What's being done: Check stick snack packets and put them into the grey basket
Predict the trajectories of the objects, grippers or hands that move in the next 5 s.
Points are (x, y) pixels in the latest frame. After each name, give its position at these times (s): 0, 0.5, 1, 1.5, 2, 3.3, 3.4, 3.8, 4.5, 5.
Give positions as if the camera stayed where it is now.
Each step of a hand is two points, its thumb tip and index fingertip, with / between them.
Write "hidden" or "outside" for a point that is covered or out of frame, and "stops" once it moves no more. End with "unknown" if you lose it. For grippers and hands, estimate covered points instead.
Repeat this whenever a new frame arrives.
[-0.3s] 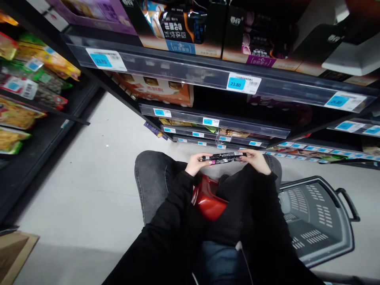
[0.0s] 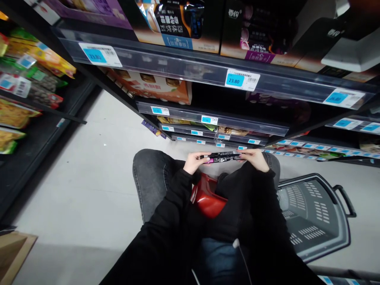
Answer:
black and purple stick packet: (223, 158) (224, 157) (223, 160) (220, 162) (219, 170) (220, 172) (220, 172) (211, 156) (207, 154) (209, 149)
left hand: (210, 159)/(211, 153) (208, 155)/(210, 153) (214, 162)/(213, 157) (216, 164)/(216, 165) (222, 171)/(221, 171) (224, 173)/(221, 170) (224, 172)/(221, 169) (212, 156)/(210, 155) (200, 148)/(200, 150) (193, 146)/(194, 148)
right hand: (239, 156)/(237, 151) (239, 152)/(236, 152) (235, 153)/(234, 150) (227, 158)/(227, 150) (223, 163)/(221, 156) (219, 154)/(218, 157) (218, 155)/(216, 155) (212, 164)/(212, 162) (215, 164)/(215, 162) (225, 153)/(224, 151)

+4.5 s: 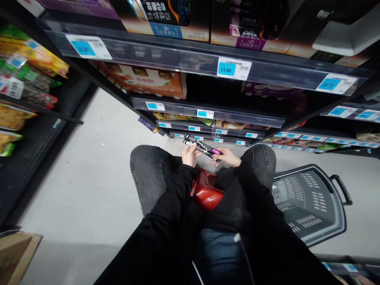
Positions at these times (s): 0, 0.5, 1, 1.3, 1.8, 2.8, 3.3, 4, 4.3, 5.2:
black and purple stick packet: (203, 147) (205, 142) (208, 139) (214, 144) (218, 148) (215, 155) (215, 156) (214, 157) (214, 156) (215, 154)
left hand: (196, 142)/(197, 144) (189, 140)/(190, 142) (192, 140)/(194, 143) (206, 151)/(204, 145) (214, 159)/(210, 157) (218, 164)/(215, 163) (220, 161)/(218, 160) stops
right hand: (211, 157)/(212, 155) (220, 145)/(220, 144) (228, 138)/(227, 140) (232, 137)/(231, 137) (235, 136)/(233, 137) (219, 147)/(222, 138) (223, 142)/(223, 141) (220, 144)/(221, 143) (218, 148)/(221, 143) (220, 146)/(224, 140)

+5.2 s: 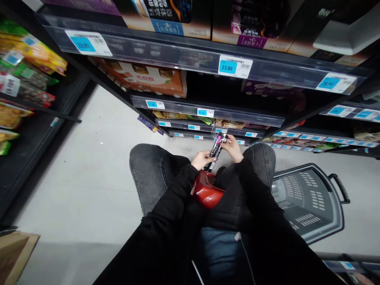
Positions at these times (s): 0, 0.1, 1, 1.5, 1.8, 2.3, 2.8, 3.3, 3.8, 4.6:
black and purple stick packet: (215, 152) (214, 150) (216, 147) (219, 147) (221, 149) (222, 152) (224, 149) (225, 148) (224, 151) (222, 155)
left hand: (218, 159)/(216, 157) (217, 158)/(216, 156) (219, 161)/(216, 157) (220, 166)/(219, 158) (220, 168)/(220, 159) (219, 173)/(221, 162) (219, 162)/(218, 159) (218, 161)/(219, 159) (217, 160)/(217, 160) (217, 166)/(217, 164)
right hand: (220, 144)/(224, 138) (218, 147)/(221, 141) (218, 146)/(223, 139) (224, 140)/(224, 139) (228, 138)/(229, 140) (232, 137)/(232, 138) (238, 135)/(239, 137) (238, 134)/(239, 137) (242, 130)/(231, 133) (230, 135)/(223, 135)

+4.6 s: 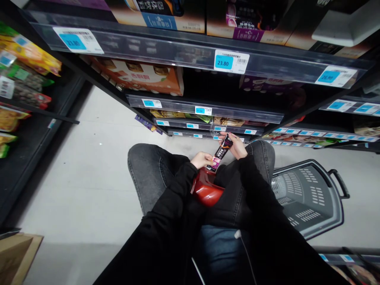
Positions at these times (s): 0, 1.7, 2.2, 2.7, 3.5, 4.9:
black and purple stick packet: hidden hidden hidden hidden (227, 137) (216, 150)

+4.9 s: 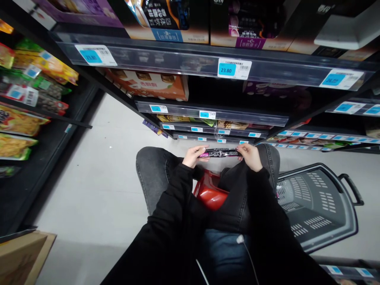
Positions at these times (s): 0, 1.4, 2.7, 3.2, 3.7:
black and purple stick packet: (220, 153) (221, 163) (225, 170) (226, 165) (231, 164)
left hand: (206, 149)/(208, 146) (221, 166)/(221, 166) (227, 176)/(227, 170) (228, 171)/(227, 165) (232, 179)/(233, 161)
right hand: (236, 147)/(237, 148) (229, 154)/(228, 152) (227, 148)/(225, 153) (224, 155)/(225, 149) (231, 146)/(232, 148)

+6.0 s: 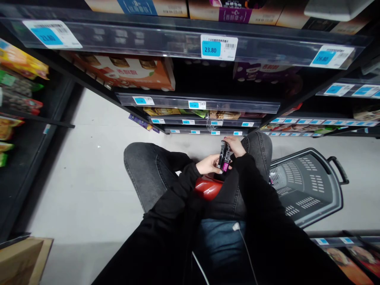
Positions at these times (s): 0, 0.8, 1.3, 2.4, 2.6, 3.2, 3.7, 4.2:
black and purple stick packet: (225, 158) (224, 154) (220, 153) (206, 144) (204, 144) (202, 136) stops
left hand: (225, 175)/(231, 162) (224, 166)/(220, 166) (224, 157)/(223, 159) (206, 141)/(206, 141) (204, 140)/(203, 140) (198, 137)/(196, 138) stops
right hand: (223, 138)/(224, 141) (228, 132)/(228, 136) (225, 133)/(225, 137) (210, 153)/(211, 150) (210, 156)/(209, 151) (218, 139)/(221, 140) (221, 138)/(221, 140) (221, 137)/(223, 141)

